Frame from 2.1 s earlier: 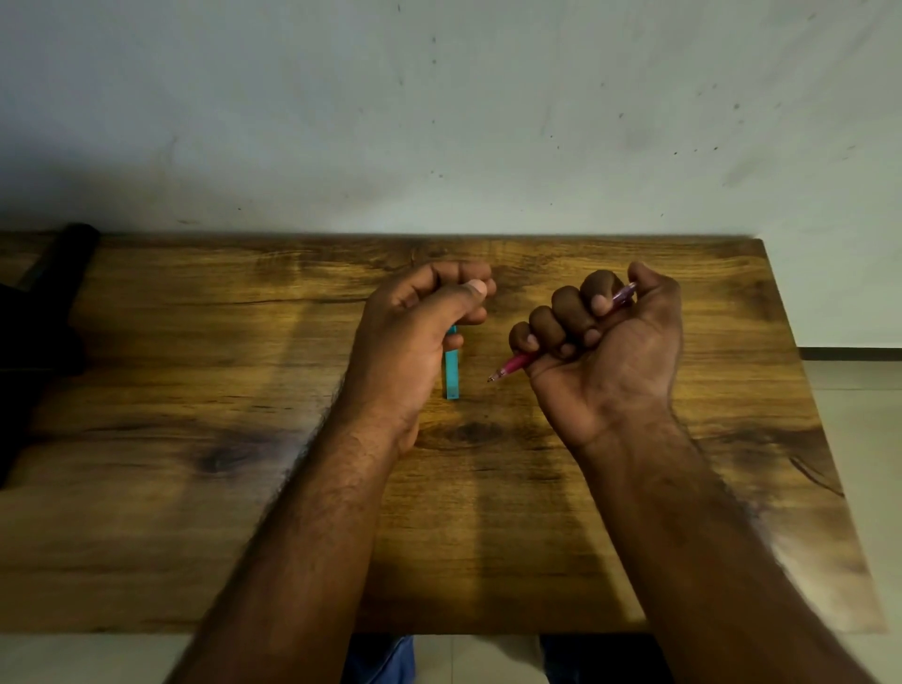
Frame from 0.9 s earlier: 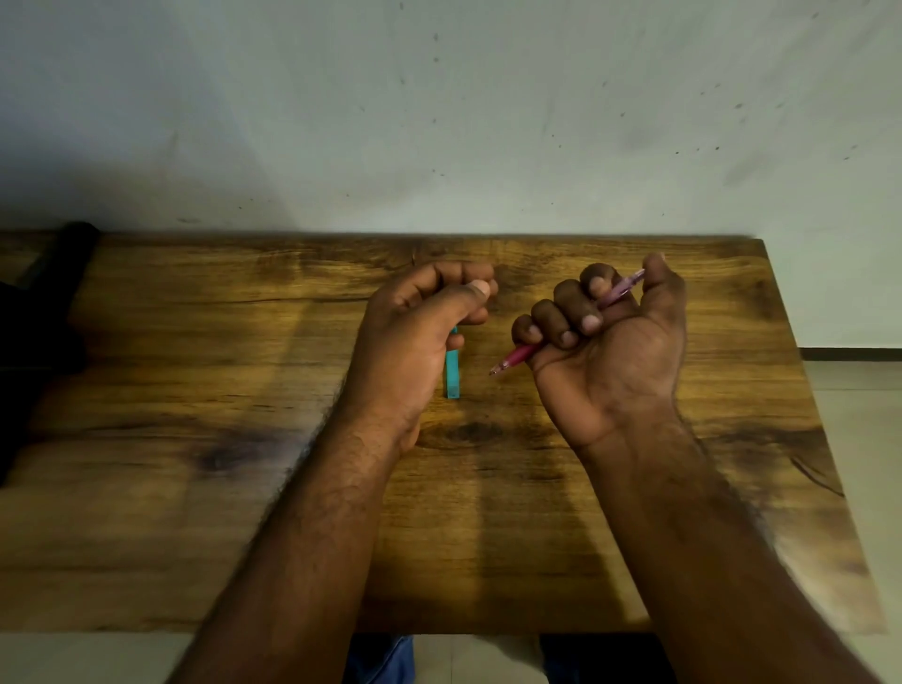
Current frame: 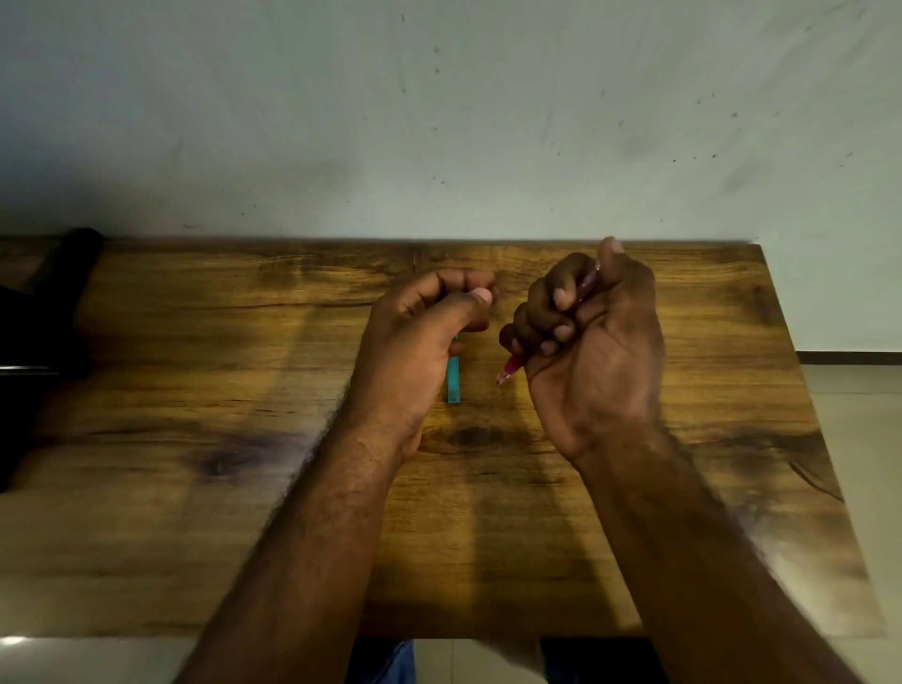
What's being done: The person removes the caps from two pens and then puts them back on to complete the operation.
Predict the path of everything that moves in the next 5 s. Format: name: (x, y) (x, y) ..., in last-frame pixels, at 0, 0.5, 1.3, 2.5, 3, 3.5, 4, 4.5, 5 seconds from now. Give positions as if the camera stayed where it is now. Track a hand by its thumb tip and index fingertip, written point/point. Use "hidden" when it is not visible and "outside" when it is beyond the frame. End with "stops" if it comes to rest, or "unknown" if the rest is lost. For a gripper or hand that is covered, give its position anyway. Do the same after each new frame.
pink mechanical pencil: (551, 323) (545, 322) (549, 320) (552, 320) (557, 326) (570, 329) (571, 328) (559, 318) (540, 320)
right hand: (602, 249)/(557, 306) (588, 252)/(542, 317) (604, 247)/(557, 307) (613, 248)/(562, 302) (622, 253)/(579, 285) (645, 265)/(603, 284) (643, 262)/(593, 284) (626, 237)/(553, 272) (591, 246)/(527, 281)

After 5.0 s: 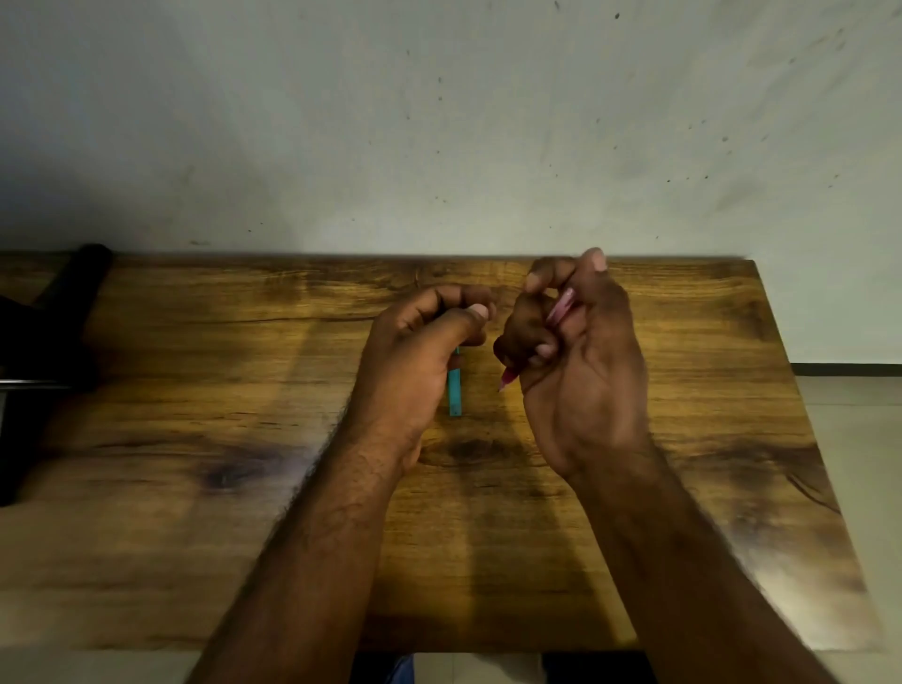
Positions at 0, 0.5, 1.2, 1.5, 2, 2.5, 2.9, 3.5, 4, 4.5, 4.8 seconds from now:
pink mechanical pencil: (540, 336) (568, 334) (561, 345) (557, 343) (554, 345) (555, 347) (562, 341) (553, 348) stops
right hand: (588, 264)/(527, 298) (644, 276)/(597, 295) (634, 280)/(596, 303) (625, 275)/(583, 298) (619, 281)/(582, 310) (619, 283)/(585, 313) (634, 281)/(597, 315) (619, 284)/(592, 326) (612, 282)/(587, 331) (620, 281)/(584, 326) (619, 277)/(580, 318)

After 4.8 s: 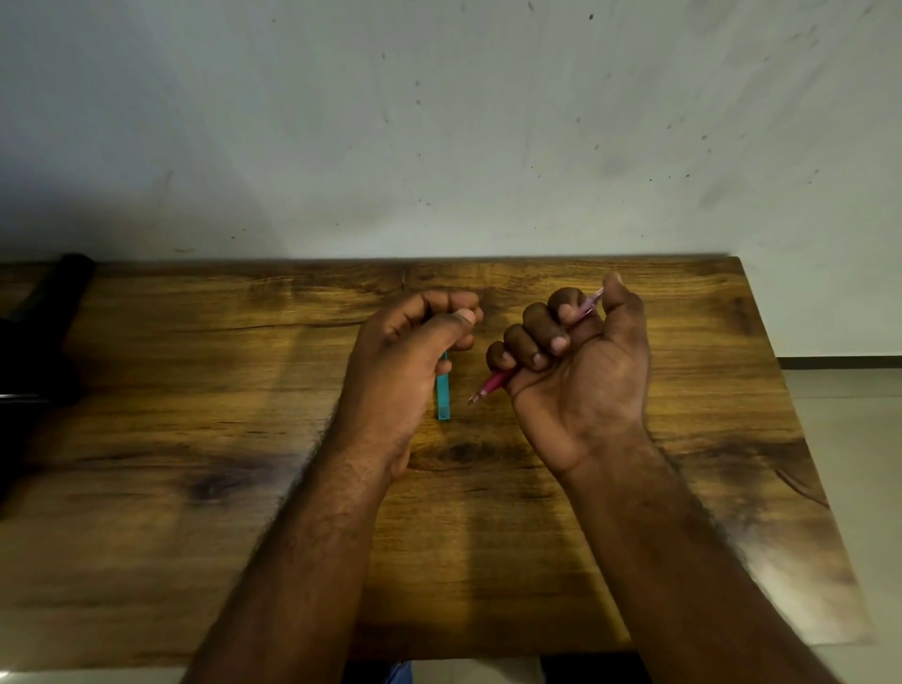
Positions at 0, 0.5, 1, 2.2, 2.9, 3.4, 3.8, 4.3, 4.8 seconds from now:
pink mechanical pencil: (538, 346) (536, 344) (537, 346) (544, 343) (551, 331) (550, 335) (547, 343) (538, 348) (538, 344)
right hand: (604, 277)/(565, 319) (599, 273)/(560, 308) (597, 272)/(563, 304) (609, 274)/(576, 307) (620, 265)/(575, 300) (621, 268)/(575, 306) (614, 275)/(584, 318) (601, 278)/(573, 323) (602, 274)/(568, 317)

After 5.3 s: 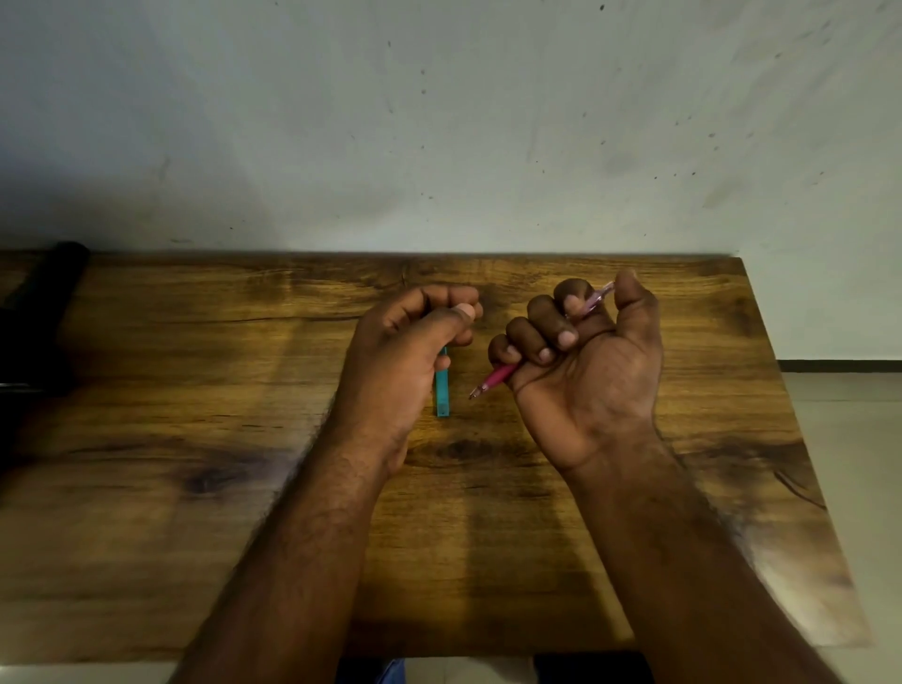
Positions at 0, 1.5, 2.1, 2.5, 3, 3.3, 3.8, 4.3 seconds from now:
right hand: (610, 274)/(573, 315) (575, 270)/(529, 324) (620, 276)/(594, 309) (628, 278)/(597, 306) (627, 277)/(595, 307) (623, 278)/(590, 308) (624, 278)/(591, 308) (627, 284)/(597, 317)

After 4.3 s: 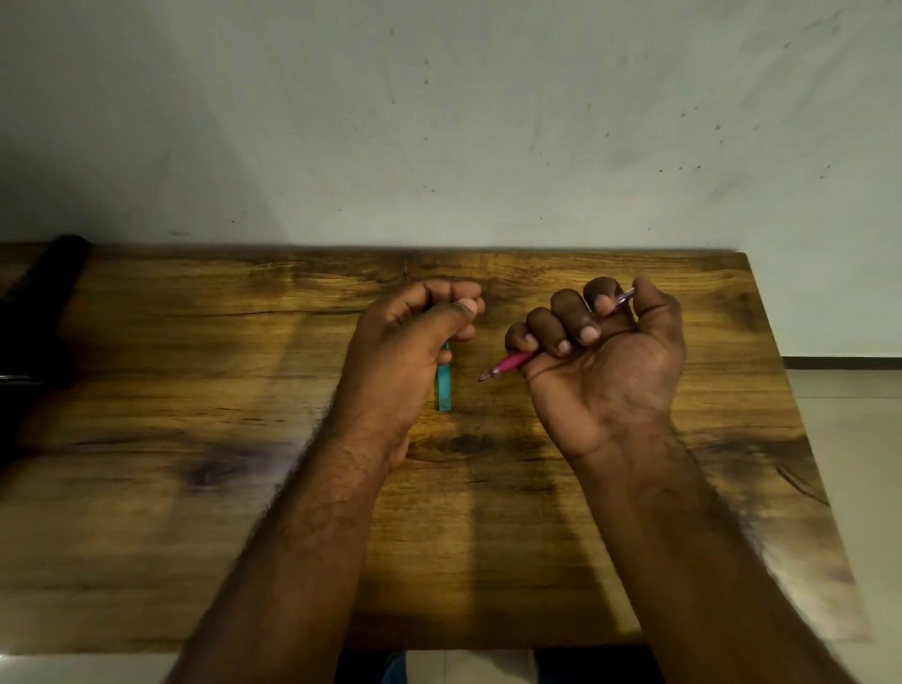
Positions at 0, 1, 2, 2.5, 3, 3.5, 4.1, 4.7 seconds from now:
left hand: (463, 301)/(479, 290) (459, 303)/(477, 289) (471, 380)/(462, 323) (472, 384)/(462, 324) (472, 387)/(464, 327) (471, 385)/(463, 326) (478, 381)/(467, 327) (472, 373)/(465, 324)
right hand: (630, 277)/(600, 311) (635, 282)/(608, 312) (645, 277)/(620, 304) (642, 282)/(618, 306) (645, 281)/(616, 303) (647, 287)/(626, 312) (637, 288)/(615, 313) (640, 286)/(614, 313)

